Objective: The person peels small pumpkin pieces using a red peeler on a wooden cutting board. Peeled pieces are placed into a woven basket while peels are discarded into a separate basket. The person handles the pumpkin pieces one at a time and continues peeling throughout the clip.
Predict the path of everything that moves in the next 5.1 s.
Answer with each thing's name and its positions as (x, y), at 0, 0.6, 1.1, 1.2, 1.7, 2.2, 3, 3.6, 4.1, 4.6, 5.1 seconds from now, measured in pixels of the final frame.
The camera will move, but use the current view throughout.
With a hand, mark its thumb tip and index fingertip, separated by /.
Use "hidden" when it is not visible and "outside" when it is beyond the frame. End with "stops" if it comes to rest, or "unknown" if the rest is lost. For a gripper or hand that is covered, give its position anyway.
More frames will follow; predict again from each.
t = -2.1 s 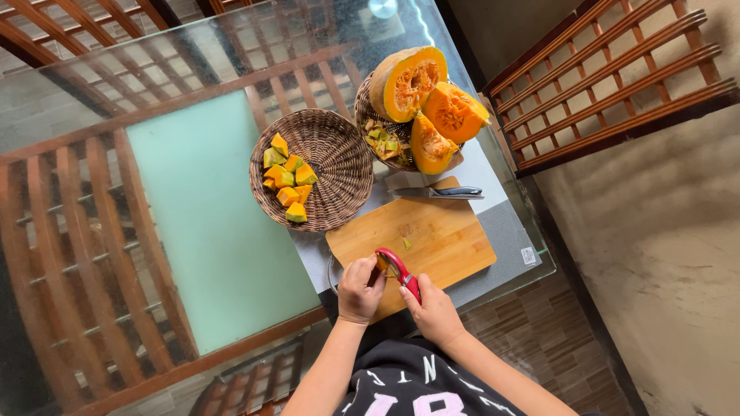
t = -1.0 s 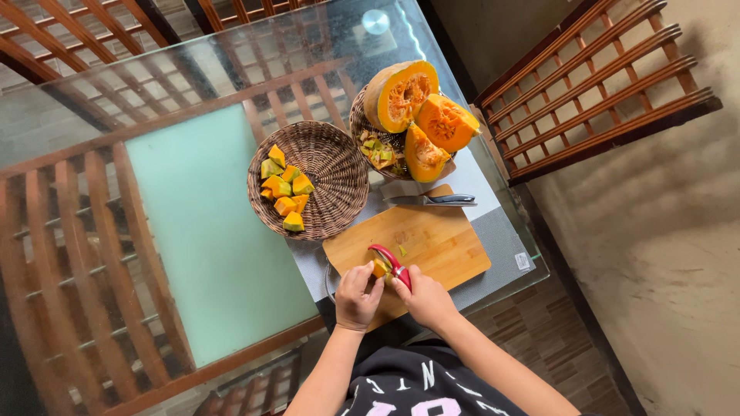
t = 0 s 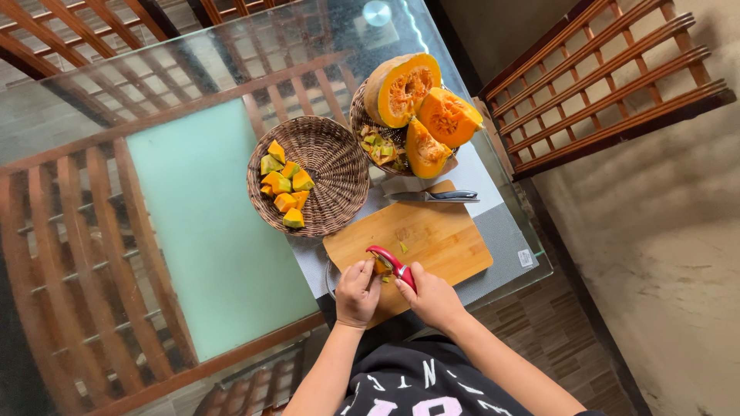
red peeler: (397, 267) (395, 261) (401, 264) (402, 263) (398, 262) (405, 274) (402, 266) (411, 260) (415, 256) (418, 230) (395, 243)
small pumpkin chunk: (378, 266) (379, 264) (379, 265) (378, 264) (379, 267) (381, 264) (381, 264) (364, 260) (319, 221) (306, 216) (306, 216)
bunch of pumpkin peel scraps: hidden hidden hidden hidden hidden hidden (396, 262) (396, 262) (396, 262) (396, 262) (383, 280)
left hand: (380, 275)/(374, 259) (378, 275)/(373, 258) (378, 274)/(373, 258) (379, 274)/(373, 258) (381, 275)/(373, 261) (386, 271)/(374, 265) (385, 271)/(374, 263) (367, 269)/(359, 252) (324, 227)/(313, 209) (390, 283)/(371, 253) (393, 284)/(380, 257)
right hand: (398, 282)/(413, 277) (394, 275)/(410, 272) (402, 277)/(418, 279) (403, 278)/(418, 277) (398, 276)/(414, 273) (404, 293)/(421, 291) (399, 280)/(418, 278) (409, 279)/(425, 270) (408, 276)/(419, 272) (418, 255)/(426, 246) (401, 270)/(392, 253)

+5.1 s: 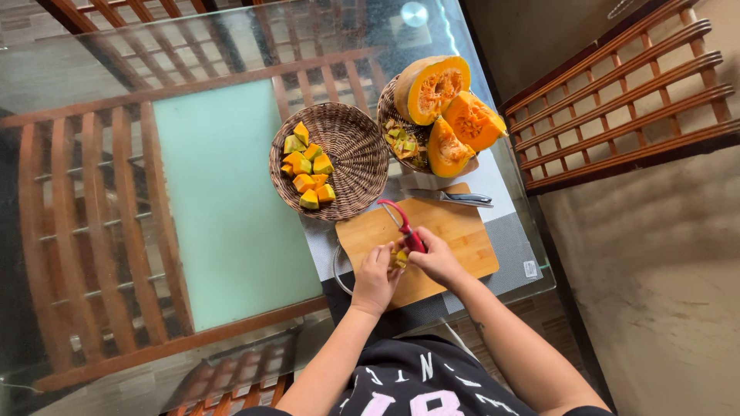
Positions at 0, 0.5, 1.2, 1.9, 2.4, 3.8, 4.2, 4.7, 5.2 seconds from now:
red peeler: (407, 230) (422, 232) (421, 237) (430, 234) (446, 235) (437, 225) (434, 215) stops
bunch of pumpkin peel scraps: (399, 258) (399, 259) (385, 260) (372, 260) (400, 256) (381, 172) (407, 104) hidden hidden
pumpkin wedge: (447, 150) (447, 150) (447, 150) (447, 150) (447, 150) (447, 150) (447, 150) (439, 131) (436, 134)
left hand: (401, 269)/(391, 241) (399, 269)/(394, 250) (392, 265)/(393, 257) (365, 247)/(375, 251) (401, 265)/(390, 260) (367, 163)/(378, 164) (366, 115)/(389, 106) (385, 109)/(398, 100) (399, 121)/(401, 108)
right hand: (410, 257)/(403, 240) (418, 257)/(412, 242) (414, 260)/(408, 247) (419, 255)/(416, 242) (432, 257)/(429, 243) (452, 249)/(450, 224) (442, 235)/(443, 210) (429, 162)/(459, 137) (435, 159)/(458, 142)

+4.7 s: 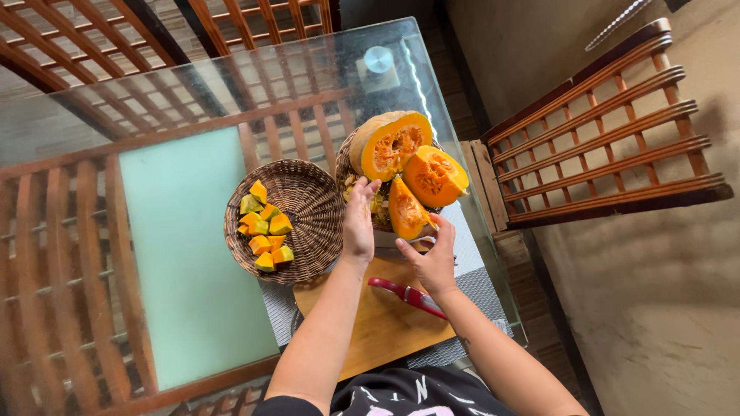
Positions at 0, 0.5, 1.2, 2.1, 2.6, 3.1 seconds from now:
red peeler: (408, 296) (408, 296) (408, 296) (400, 304) (396, 308) (392, 290)
pumpkin wedge: (408, 211) (407, 212) (454, 239) (385, 290) (339, 309) (365, 315)
left hand: (352, 192)/(367, 176) (369, 197)/(371, 182) (374, 179)/(392, 166) (356, 289)/(362, 263) (318, 321)/(311, 302) (345, 332)/(342, 310)
right hand: (399, 243)/(430, 216) (407, 237)/(429, 218) (458, 267)/(479, 249) (404, 312)/(405, 277) (406, 332)/(404, 305) (410, 292)/(401, 282)

